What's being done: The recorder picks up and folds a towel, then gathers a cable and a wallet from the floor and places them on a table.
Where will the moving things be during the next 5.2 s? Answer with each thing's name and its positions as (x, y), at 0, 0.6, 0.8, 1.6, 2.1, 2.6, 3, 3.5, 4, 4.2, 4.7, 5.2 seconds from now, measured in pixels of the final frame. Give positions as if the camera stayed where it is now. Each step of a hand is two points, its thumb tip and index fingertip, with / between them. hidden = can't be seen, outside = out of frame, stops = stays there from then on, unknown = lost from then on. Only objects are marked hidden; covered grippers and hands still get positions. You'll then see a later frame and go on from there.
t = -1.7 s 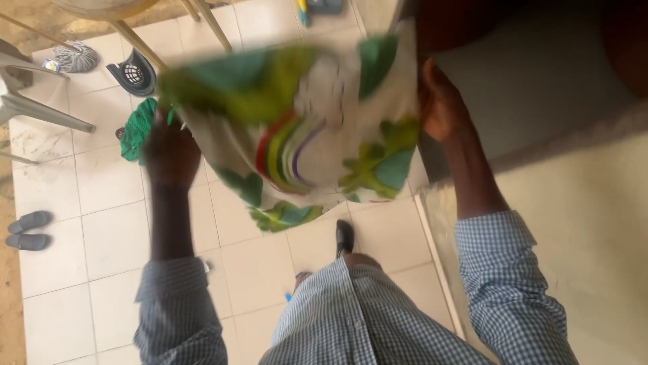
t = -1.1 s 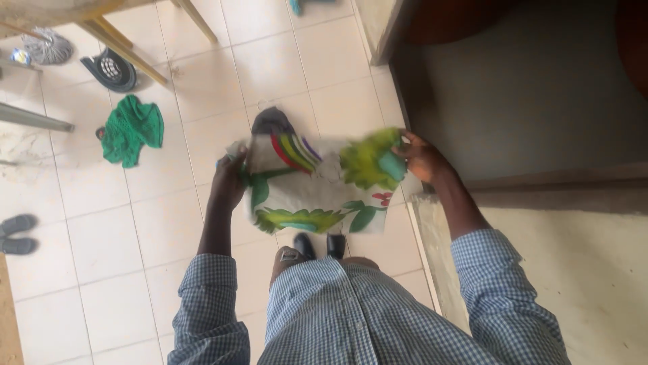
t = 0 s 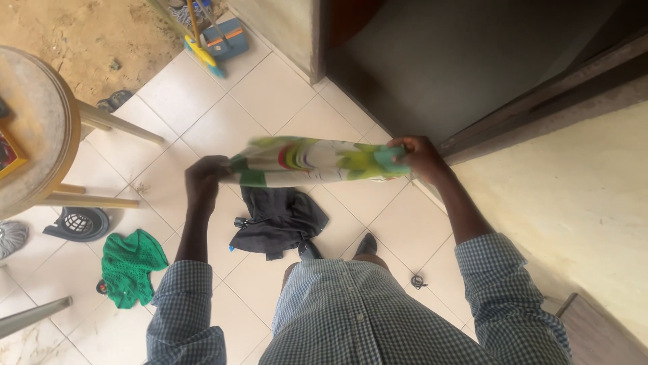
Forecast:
white towel with green floral and rainbow print: (318, 161) (316, 163) (317, 161) (314, 205) (291, 212) (317, 237) (317, 239) (311, 239) (319, 255) (319, 256) (323, 251) (324, 237)
left hand: (225, 173)/(227, 162) (223, 170)/(218, 155) (214, 175)/(208, 163) (216, 264)/(214, 264) (215, 292)/(221, 274) (263, 293)/(265, 286) (257, 302)/(250, 294) (261, 315)/(236, 306) (251, 332)/(244, 327) (249, 334)/(238, 327) (268, 328)/(223, 313) (282, 299)/(236, 285)
right hand: (393, 159)/(389, 145) (406, 143)/(403, 122) (397, 135)/(395, 121) (376, 139)/(375, 134) (354, 151)/(348, 152) (363, 181)/(351, 169) (374, 186)/(355, 148) (367, 179)/(350, 159) (368, 178)/(356, 172) (365, 167)/(368, 168) (380, 186)/(354, 161) (359, 175)/(347, 163)

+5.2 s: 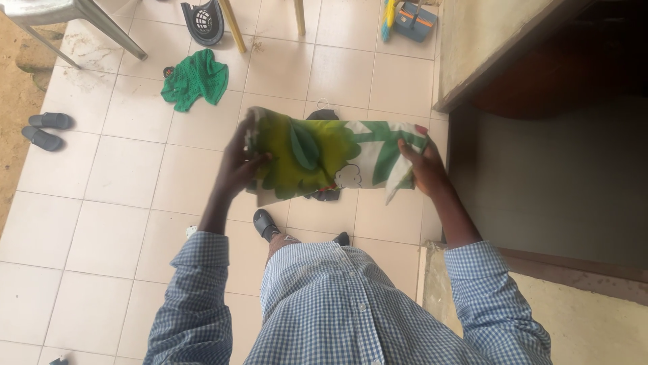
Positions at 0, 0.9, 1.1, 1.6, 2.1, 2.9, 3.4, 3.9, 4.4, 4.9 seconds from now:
white towel with green floral and rainbow print: (334, 155) (354, 155) (351, 158) (332, 173) (335, 162) (307, 163) (290, 171) (260, 178) (238, 178) (155, 160)
left hand: (267, 157)/(252, 114) (355, 176)/(332, 112) (310, 144)/(297, 122) (300, 156)/(303, 143) (314, 153)/(314, 141) (311, 166)/(312, 153) (299, 175)/(300, 156) (266, 180)/(268, 162) (216, 179)/(223, 164) (144, 158)/(145, 151)
right hand: (401, 143)/(402, 132) (361, 155)/(362, 140) (367, 154)/(369, 135) (359, 164)/(361, 135) (339, 167)/(338, 154) (309, 172)/(325, 131) (286, 173)/(281, 135) (252, 163)/(247, 130) (249, 137)/(249, 151) (175, 180)/(161, 141)

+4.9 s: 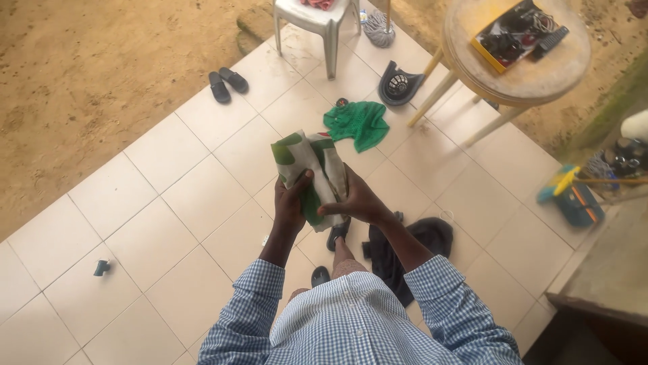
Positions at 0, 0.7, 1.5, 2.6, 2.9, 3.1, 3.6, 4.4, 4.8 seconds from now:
white towel with green floral and rainbow print: (312, 178) (317, 152) (305, 98) (316, 87) (322, 77) (325, 60) (319, 15) (354, 17) outside
left hand: (308, 174)/(307, 162) (299, 113)/(293, 102) (277, 96)/(287, 93) (296, 88)/(293, 72) (303, 72)/(301, 56) (305, 44)/(304, 30) outside outside outside
right hand: (320, 210)/(325, 163) (339, 155)/(327, 124) (323, 88)/(329, 49) (310, 72)/(308, 77) (326, 47)/(318, 54) (327, 29)/(321, 36) outside outside outside

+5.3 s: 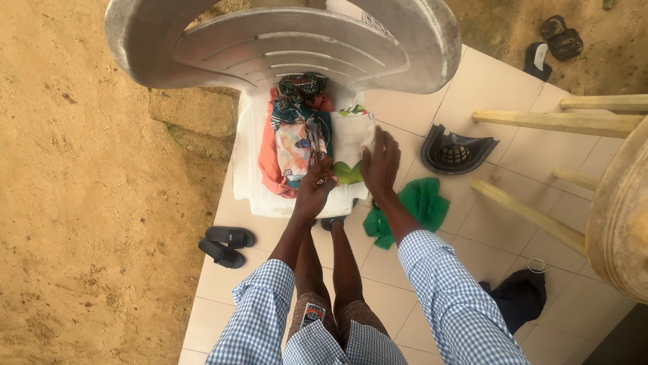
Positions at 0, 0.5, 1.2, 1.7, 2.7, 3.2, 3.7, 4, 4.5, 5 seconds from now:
white towel with green floral and rainbow print: (351, 144) (346, 140) (367, 169) (367, 169) (367, 169) (367, 169) hidden hidden hidden hidden
left hand: (336, 180)/(330, 160) (334, 182)/(331, 162) (378, 241)/(381, 223) (428, 301)/(441, 288) outside outside outside outside outside outside
right hand: (364, 148)/(378, 127) (345, 176)/(347, 160) (387, 251)/(393, 237) (443, 327)/(455, 317) outside outside outside outside outside outside

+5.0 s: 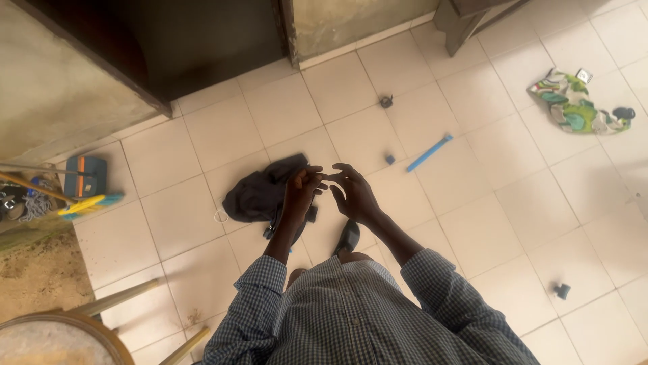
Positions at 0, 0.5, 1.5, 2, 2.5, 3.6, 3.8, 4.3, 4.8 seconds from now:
coiled black cable: (386, 101) (386, 101) (386, 101) (386, 101) (386, 101) (371, 60) (369, 46) (348, 9) (318, 13)
left hand: (319, 175)/(322, 168) (364, 123)/(367, 117) (385, 32)/(387, 32) (386, 37)/(387, 36) (380, 60)/(379, 60) (376, 35)/(365, 37) (374, 17)/(373, 21) outside outside
right hand: (333, 188)/(327, 177) (378, 129)/(376, 122) (398, 33)/(398, 26) (399, 47)/(400, 42) (390, 74)/(393, 76) (382, 35)/(382, 32) (382, 16)/(381, 11) outside outside

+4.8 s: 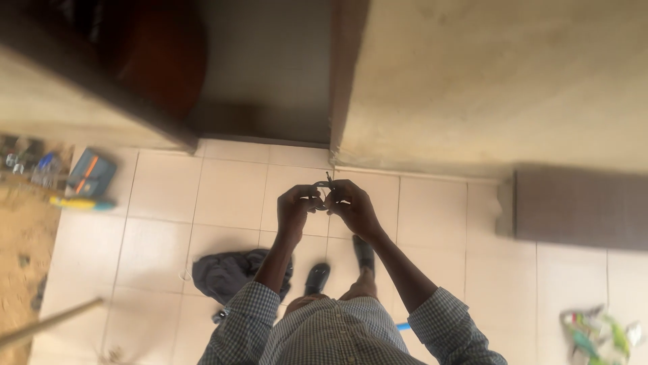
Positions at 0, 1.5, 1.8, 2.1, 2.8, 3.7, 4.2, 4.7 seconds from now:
coiled black cable: (324, 195) outside outside outside outside outside outside outside
left hand: (317, 200)/(317, 192) outside outside outside outside outside outside outside
right hand: (329, 201)/(328, 187) outside outside outside outside outside outside outside

